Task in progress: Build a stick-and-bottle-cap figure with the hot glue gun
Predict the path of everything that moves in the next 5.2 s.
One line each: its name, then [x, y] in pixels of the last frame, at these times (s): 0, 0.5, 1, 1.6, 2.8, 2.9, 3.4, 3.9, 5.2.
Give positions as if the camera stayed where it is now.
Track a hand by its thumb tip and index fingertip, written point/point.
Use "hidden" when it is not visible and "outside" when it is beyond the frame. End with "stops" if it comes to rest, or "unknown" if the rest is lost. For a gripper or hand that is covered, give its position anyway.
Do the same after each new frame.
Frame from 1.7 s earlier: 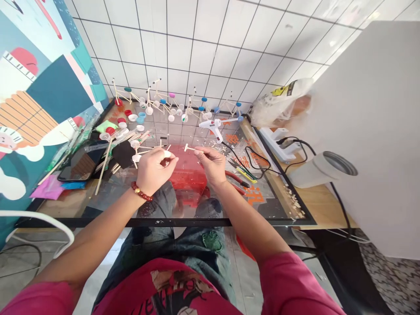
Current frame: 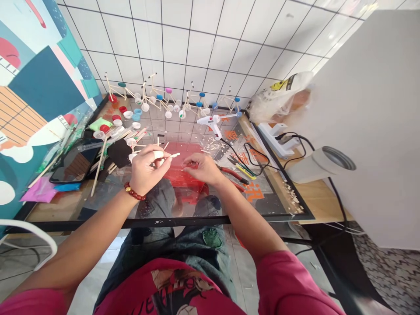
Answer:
stick figure with white bottle cap: [161, 146] [161, 146] [161, 146] [161, 146] [161, 146] [161, 146] [161, 146] [161, 146] [152, 152]
short wooden stick piece: [176, 155] [177, 158] [177, 161] hidden [186, 147] stops
left hand: [169, 158]/[169, 158] [173, 160]/[173, 162] [174, 164]/[174, 166] [192, 135]/[192, 140] unknown
right hand: [184, 168]/[183, 167] [185, 162]/[183, 162] [187, 161]/[185, 153] [226, 148]/[220, 147] [213, 146]/[210, 146] [213, 146]/[210, 145] [205, 149]/[202, 149] [169, 145]/[164, 148] [162, 145]/[162, 150]

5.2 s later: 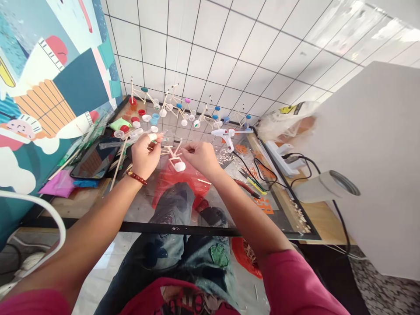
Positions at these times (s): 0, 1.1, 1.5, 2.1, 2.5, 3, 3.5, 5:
stick figure with white bottle cap: [175, 157] [187, 154] [181, 151] [185, 155] [188, 158] [179, 156] [180, 156] [166, 143]
left hand: [159, 145]/[163, 137] [188, 160]/[183, 154] [174, 151]/[176, 149] [179, 154]/[180, 151] [185, 158]/[186, 155] [182, 155]/[179, 149] [180, 153]/[180, 146] [158, 136]/[161, 134]
right hand: [184, 151]/[183, 156] [213, 141]/[208, 154] [217, 145]/[213, 153] [223, 156]/[220, 156] [199, 163]/[197, 164] [208, 157]/[202, 156] [205, 159]/[204, 163] unknown

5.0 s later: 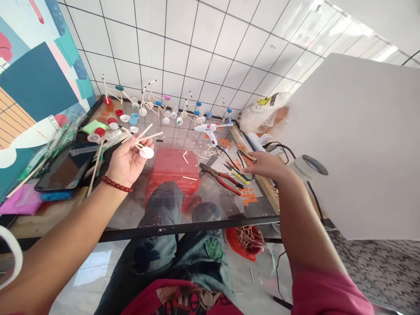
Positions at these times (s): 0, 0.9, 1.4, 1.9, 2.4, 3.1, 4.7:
stick figure with white bottle cap: [144, 144] [90, 121] [127, 137] [144, 143] [143, 144] [146, 145] [141, 142]
short wooden stick piece: [186, 160] [186, 160] [186, 160] [186, 160] [176, 159] hidden [172, 155]
left hand: [135, 137]/[137, 135] [76, 118]/[90, 110] [119, 131]/[127, 126] [134, 136]/[140, 135] [135, 137]/[140, 135] [138, 139]/[146, 137] [132, 136]/[136, 134]

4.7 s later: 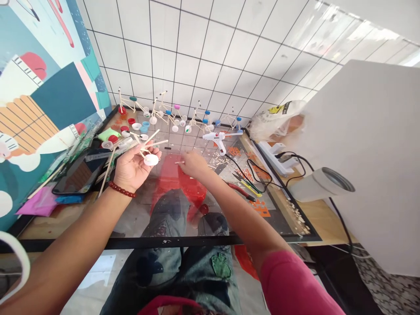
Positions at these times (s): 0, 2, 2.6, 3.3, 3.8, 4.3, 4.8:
stick figure with white bottle cap: [150, 151] [157, 157] [158, 154] [157, 151] [162, 153] stops
medium wooden stick: [197, 185] [197, 185] [197, 185] hidden hidden [194, 177] [200, 171]
short wooden stick piece: [179, 163] [186, 173] [186, 173] [185, 173] [181, 171] stops
left hand: [141, 145]/[145, 143] [153, 150]/[157, 147] [155, 150]/[157, 146] [159, 155]/[155, 146] [165, 159]/[160, 148] [166, 159]/[160, 149] [168, 161]/[160, 150]

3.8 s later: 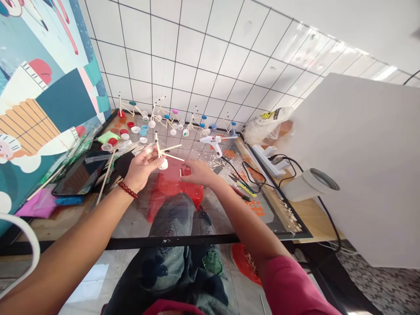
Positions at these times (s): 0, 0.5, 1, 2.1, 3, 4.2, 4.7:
white hot glue gun: [212, 142] [212, 142] [213, 141] [210, 160] stops
right hand: [181, 179]/[181, 168] [191, 177]/[191, 175] [213, 153]/[223, 149] [207, 169]/[205, 162] stops

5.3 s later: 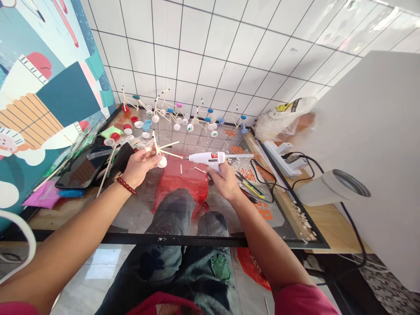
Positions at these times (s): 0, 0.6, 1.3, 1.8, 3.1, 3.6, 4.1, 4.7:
stick figure with white bottle cap: [161, 152] [160, 152] [162, 155] [166, 158] stops
white hot glue gun: [209, 159] [213, 157] [223, 156] stops
left hand: [164, 157]/[160, 150] [164, 157]/[160, 150] [164, 162]/[160, 151] [168, 166]/[164, 153] [171, 169]/[166, 155] stops
right hand: [207, 167]/[208, 161] [211, 164]/[210, 158] [221, 161]/[223, 156] [219, 161]/[222, 155] [219, 161]/[222, 154] [219, 161]/[222, 154] [219, 160]/[222, 155] [185, 182]/[186, 168]

